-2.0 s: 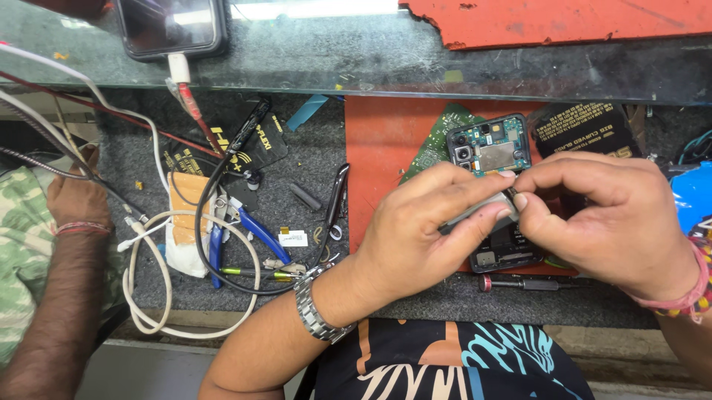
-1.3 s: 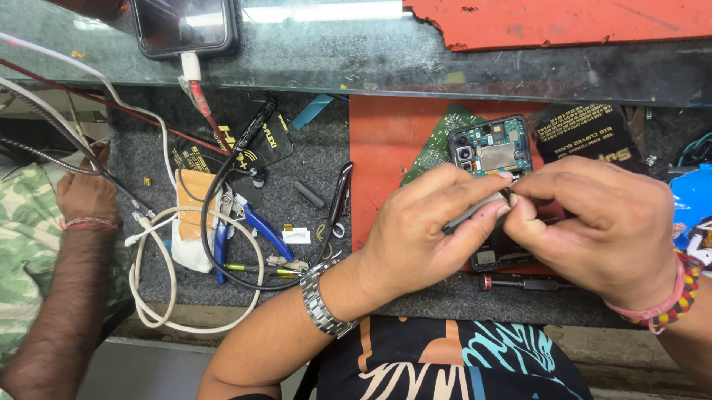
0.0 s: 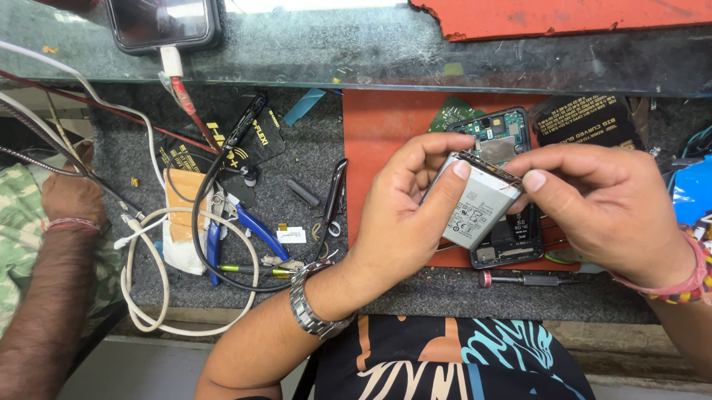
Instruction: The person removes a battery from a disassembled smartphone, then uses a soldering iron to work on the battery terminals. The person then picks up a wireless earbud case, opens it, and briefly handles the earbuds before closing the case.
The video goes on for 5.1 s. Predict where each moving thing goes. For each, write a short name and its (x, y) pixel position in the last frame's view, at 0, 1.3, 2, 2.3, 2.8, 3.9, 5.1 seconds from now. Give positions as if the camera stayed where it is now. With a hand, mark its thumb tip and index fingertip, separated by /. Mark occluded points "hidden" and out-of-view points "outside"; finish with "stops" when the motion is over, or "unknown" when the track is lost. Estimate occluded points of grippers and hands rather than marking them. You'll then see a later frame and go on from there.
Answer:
silver-grey phone battery: (474, 201) (478, 221) (475, 219) (472, 209) (476, 212) (476, 207) (484, 160)
left hand: (462, 172)/(471, 141) (462, 177)/(475, 177) (466, 176)/(475, 176) (466, 177)/(467, 175) (467, 183)/(474, 173) (470, 185)/(468, 186) (493, 210)/(472, 118)
right hand: (530, 181)/(512, 171) (541, 211)/(515, 190) (531, 195)/(519, 181) (515, 204)/(518, 173) (522, 194)/(517, 183) (514, 203)/(506, 173) (528, 167)/(503, 147)

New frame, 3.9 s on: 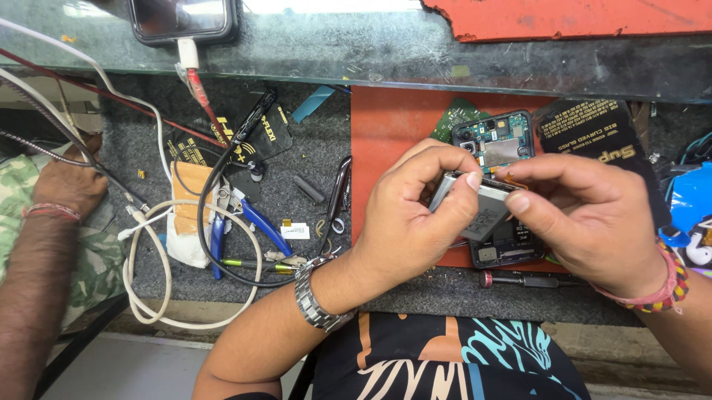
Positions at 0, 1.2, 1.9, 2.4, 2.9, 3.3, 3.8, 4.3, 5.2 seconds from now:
silver-grey phone battery: (478, 207) (490, 163) (496, 161) (477, 118) (520, 18) outside outside outside outside
left hand: (474, 185)/(472, 185) (495, 210)/(478, 118) (497, 210)/(484, 118) (483, 170)/(440, 82) (488, 98)/outside (461, 114)/(460, 19) (485, 97)/outside (466, 98)/(468, 15) outside
right hand: (516, 204)/(509, 175) (530, 169)/(506, 150) (560, 137)/(537, 132) (596, 124)/(543, 123) (523, 165)/(502, 154) (505, 185)/(500, 178) (502, 178)/(500, 162) (543, 218)/(570, 236) (548, 183)/(544, 190)

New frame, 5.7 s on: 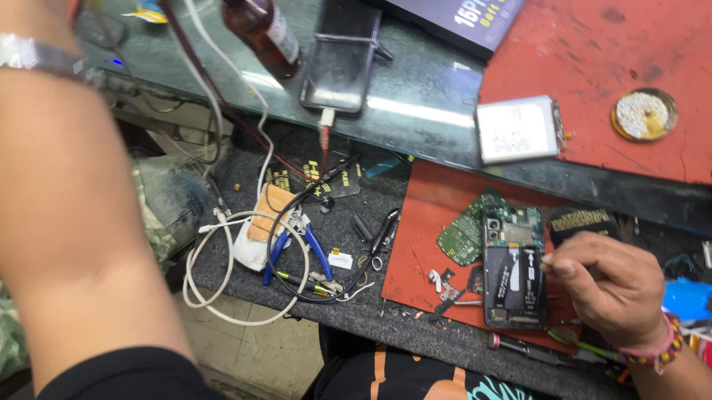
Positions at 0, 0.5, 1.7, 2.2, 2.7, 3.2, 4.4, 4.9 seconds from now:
black corded soldering iron: hidden hidden (681, 194) (687, 187) (682, 190) (674, 194) (668, 187) (672, 188)
left hand: (41, 57)/(34, 66) (102, 247)/(63, 253) (477, 179)/(487, 136) stops
right hand: (558, 259)/(556, 266) (540, 300)/(545, 301) (654, 182)/(676, 178) (659, 163)/(677, 166) (645, 163)/(665, 165) (640, 184)/(650, 175) (637, 167)/(647, 167) (641, 166)/(656, 166)

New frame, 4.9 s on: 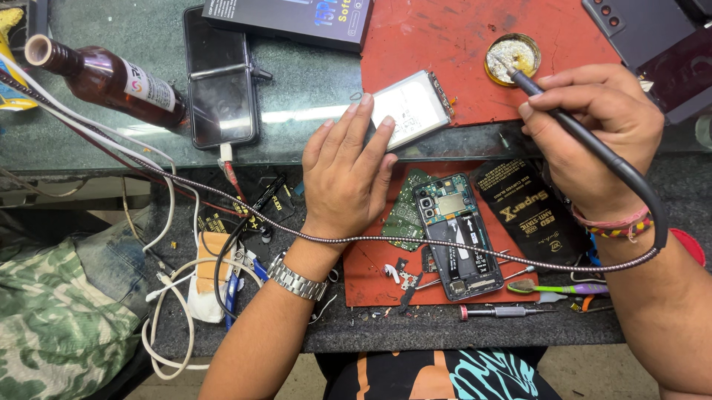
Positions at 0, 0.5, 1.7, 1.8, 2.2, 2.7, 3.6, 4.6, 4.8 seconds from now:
silver-grey phone battery: (408, 109) (408, 109) (408, 109) (408, 109) (408, 109) (408, 109) (383, 135) (383, 130) (382, 129)
black corded soldering iron: (560, 116) (562, 104) (560, 108) (561, 108) (559, 108) (565, 102) (529, 141) (452, 153) (454, 148)
right hand: (529, 103)/(539, 100) (533, 92)/(539, 88) (533, 95)/(540, 94) (534, 96)/(540, 96) (533, 98)/(540, 93) (537, 91)/(547, 86) (513, 146)/(527, 130) (434, 153)/(431, 142) (435, 154)/(432, 142)

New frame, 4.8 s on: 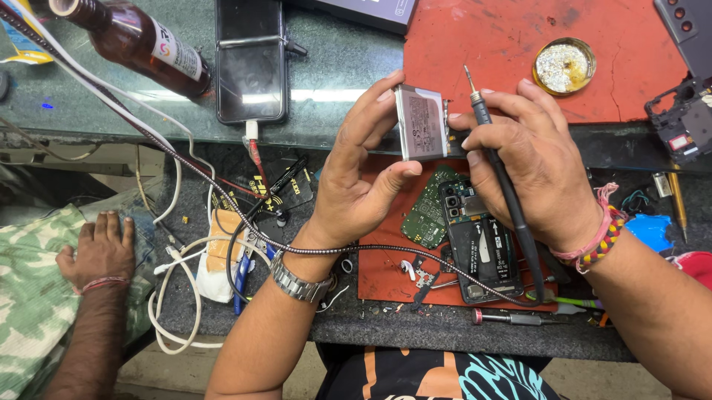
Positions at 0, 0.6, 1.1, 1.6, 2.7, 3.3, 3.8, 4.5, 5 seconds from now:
black corded soldering iron: (493, 150) (489, 150) (556, 128) (527, 163) (520, 161) (507, 164) (505, 165) (510, 167) (516, 167)
right hand: (470, 154)/(471, 142) (470, 157)/(469, 143) (560, 134)/(528, 110) (493, 155)/(501, 140) (488, 154)/(495, 141) (481, 157)/(486, 142) (480, 158)/(487, 143) (482, 156)/(487, 144) (486, 156)/(491, 143)

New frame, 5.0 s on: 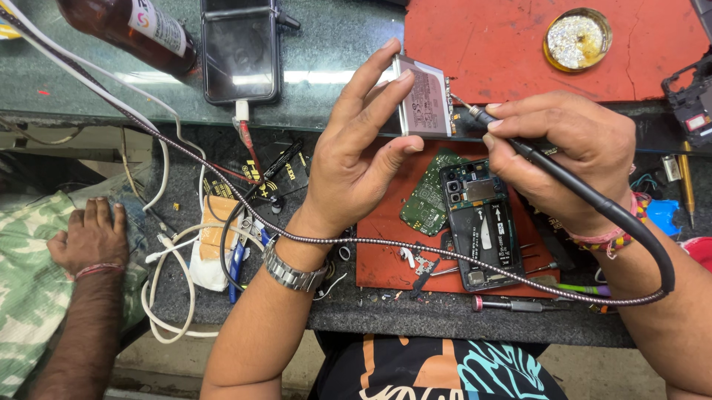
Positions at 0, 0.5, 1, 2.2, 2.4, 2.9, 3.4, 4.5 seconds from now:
black corded soldering iron: (524, 149) (523, 149) (526, 148) (519, 147) (519, 146) (528, 146) (529, 143) (534, 136)
right hand: (492, 137)/(498, 123) (493, 137)/(501, 125) (495, 139)/(502, 126) (491, 136)/(497, 120) (493, 135)/(500, 120) (496, 136)/(505, 124) (496, 135)/(504, 122) (498, 130)/(511, 114)

